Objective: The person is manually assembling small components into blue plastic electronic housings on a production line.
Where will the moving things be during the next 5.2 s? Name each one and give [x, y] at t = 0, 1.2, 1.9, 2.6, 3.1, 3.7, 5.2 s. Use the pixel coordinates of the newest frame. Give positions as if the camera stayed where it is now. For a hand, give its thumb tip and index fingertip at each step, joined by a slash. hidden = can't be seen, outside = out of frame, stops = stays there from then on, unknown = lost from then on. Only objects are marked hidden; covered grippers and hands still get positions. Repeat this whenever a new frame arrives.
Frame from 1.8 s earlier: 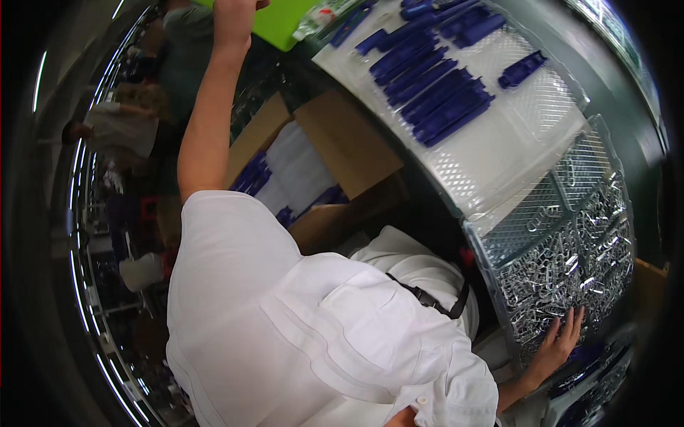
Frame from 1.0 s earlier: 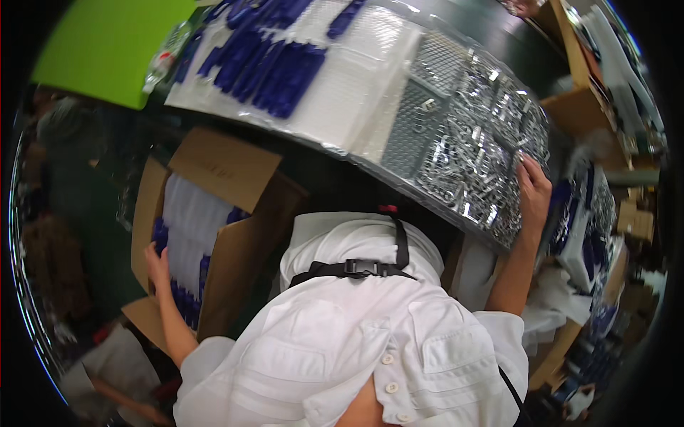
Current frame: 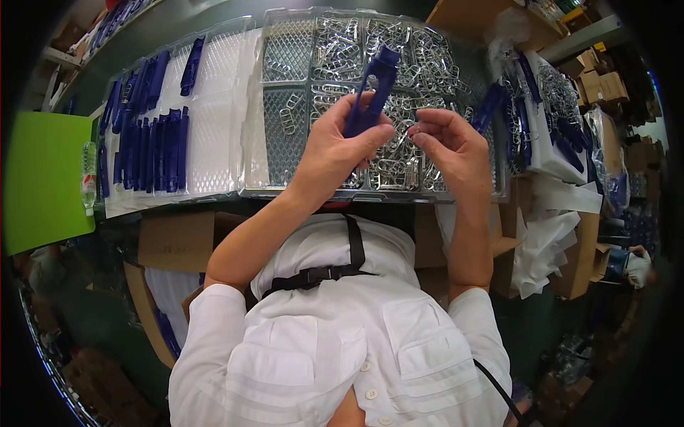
blue plastic housing: [369, 96] [358, 168] [356, 173] [359, 159] outside outside outside
chrome oval button frame: [409, 129] [347, 175] [351, 176] [367, 150] hidden hidden hidden
left hand: [389, 128]/[381, 103] [340, 193]/[359, 173] [350, 182]/[353, 194] [345, 196]/[336, 145] outside [140, 300]/[137, 297] [259, 102]/[293, 104]
right hand: [417, 134]/[417, 111] [363, 162]/[370, 159] [355, 163]/[357, 146] [389, 151]/[391, 115] [405, 154]/[403, 133] [392, 135]/[379, 123] [403, 130]/[406, 123]

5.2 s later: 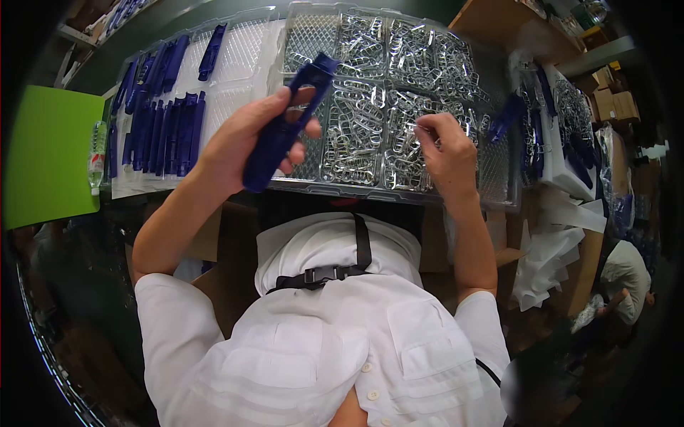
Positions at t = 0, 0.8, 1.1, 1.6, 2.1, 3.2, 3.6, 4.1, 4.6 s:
blue plastic housing: [287, 124] [384, 171] [375, 174] [380, 170] [384, 168] [359, 135] outside outside outside
chrome oval button frame: [419, 130] [418, 165] [380, 170] [379, 171] [382, 169] [368, 129] outside outside outside
chrome oval button frame: hidden hidden hidden hidden hidden hidden hidden [389, 156] [438, 118]
left hand: [277, 88]/[311, 94] [361, 163]/[395, 151] [352, 196]/[380, 156] [354, 194]/[382, 164] [366, 178]/[381, 184] [339, 165]/[326, 116] outside [193, 12]/outside [123, 288]/[121, 284]
right hand: [418, 130]/[421, 123] [430, 159]/[435, 140] [390, 158]/[395, 148] [394, 158]/[401, 154] [377, 160]/[381, 137] [409, 159]/[411, 131] [396, 166]/[398, 147] [397, 163]/[398, 153] [443, 126]/[443, 117]

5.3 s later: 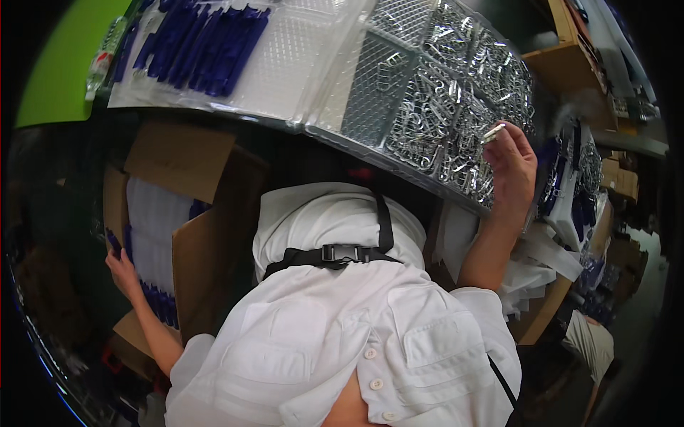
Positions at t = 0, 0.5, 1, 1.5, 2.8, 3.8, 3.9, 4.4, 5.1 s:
blue plastic housing: [113, 243] [385, 101] [477, 184] [471, 182] [480, 191] outside outside outside outside
chrome oval button frame: [493, 133] [501, 157] [502, 197] [479, 181] [482, 185] outside outside outside outside
left hand: [120, 248]/[112, 246] [359, 69]/[392, 87] [462, 196]/[479, 176] [443, 192]/[469, 175] [456, 213]/[476, 172] outside outside outside outside
right hand: [503, 130]/[501, 120] [516, 156]/[513, 145] [519, 194]/[525, 188] [496, 178]/[503, 175] [494, 191]/[510, 155] [503, 201]/[509, 184] [506, 202]/[511, 186] [531, 191]/[536, 176] [542, 155]/[541, 143]

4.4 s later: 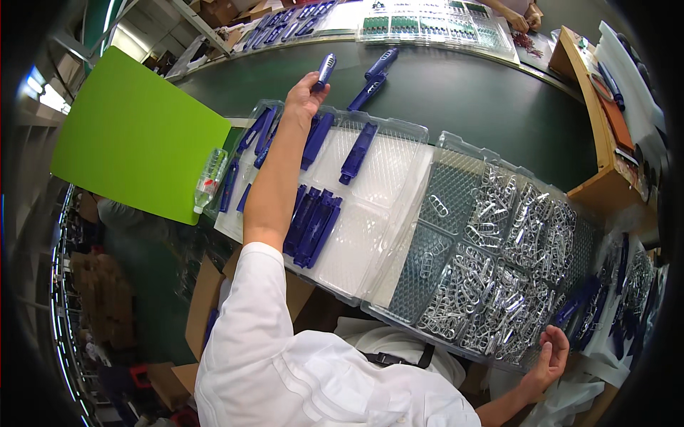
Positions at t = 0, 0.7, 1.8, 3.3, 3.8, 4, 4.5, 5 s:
blue plastic housing: [324, 73] [322, 26] hidden hidden hidden hidden hidden hidden
blue plastic housing: hidden hidden [204, 330] [228, 336] [212, 321] [214, 315] [410, 393] [448, 325]
chrome oval button frame: [327, 67] [325, 23] hidden hidden hidden hidden hidden hidden
chrome oval button frame: hidden hidden [528, 279] hidden [550, 294] [517, 333] [423, 385] [452, 347]
left hand: [316, 72]/[317, 72] [329, 37]/[322, 31] [197, 341]/[194, 334] [229, 346]/[233, 333] [223, 329]/[211, 323] [225, 334]/[208, 312] [387, 387]/[407, 385] [436, 357]/[449, 312]
right hand: [549, 344]/[558, 328] [565, 309]/[567, 295] [536, 284]/[539, 275] [535, 299]/[540, 281] [553, 303]/[558, 287] [518, 343]/[526, 324] [429, 387]/[426, 384] [456, 349]/[461, 347]

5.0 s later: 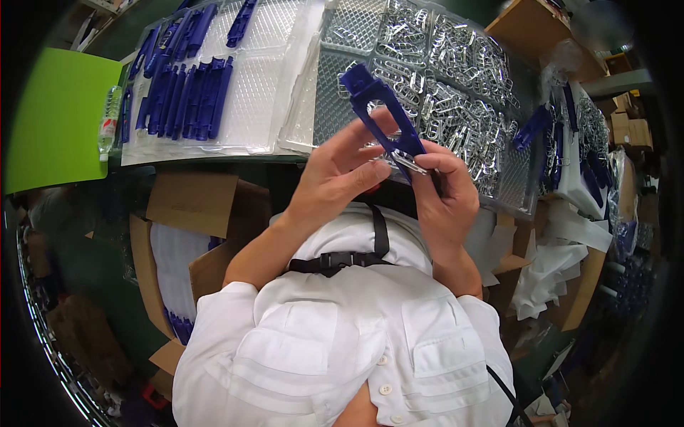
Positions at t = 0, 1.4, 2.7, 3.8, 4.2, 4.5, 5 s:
blue plastic housing: [390, 126] [409, 185] [416, 170] [325, 12] outside stops
chrome oval button frame: [408, 162] [411, 175] [414, 171] [332, 3] hidden hidden hidden
left hand: [392, 165]/[384, 105] [389, 192]/[412, 173] [403, 179]/[410, 178] [324, 38]/[309, 5] outside [118, 41]/[117, 26] [184, 312]/[183, 310]
right hand: [416, 167]/[421, 158] [429, 160]/[434, 153] [428, 153]/[430, 138] [474, 142]/[483, 119] [470, 137]/[478, 121] [438, 82]/[446, 79] [494, 70]/[491, 59]

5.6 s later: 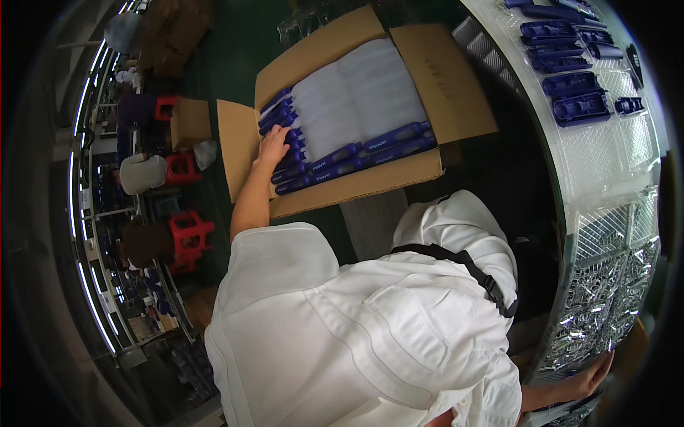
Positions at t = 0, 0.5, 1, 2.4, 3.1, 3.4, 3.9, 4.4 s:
blue plastic housing: hidden [299, 61] [584, 303] [570, 320] [600, 319] [612, 309] [615, 303] [619, 291]
chrome oval button frame: hidden [588, 363] [585, 358] [569, 319] [602, 327] [614, 314] [619, 309] [625, 294]
left hand: [288, 145]/[289, 128] [292, 50]/[295, 40] [610, 297]/[593, 310] [567, 318]/[564, 321] [582, 309]/[611, 308] [594, 301]/[621, 299] [599, 297]/[624, 293] [602, 289]/[626, 280]
right hand: [610, 353]/[615, 348] [590, 370]/[594, 366] [583, 365]/[591, 368] [573, 320]/[579, 324] [566, 352]/[579, 354] [563, 348]/[575, 349] [563, 355]/[573, 355] [559, 358]/[568, 359]

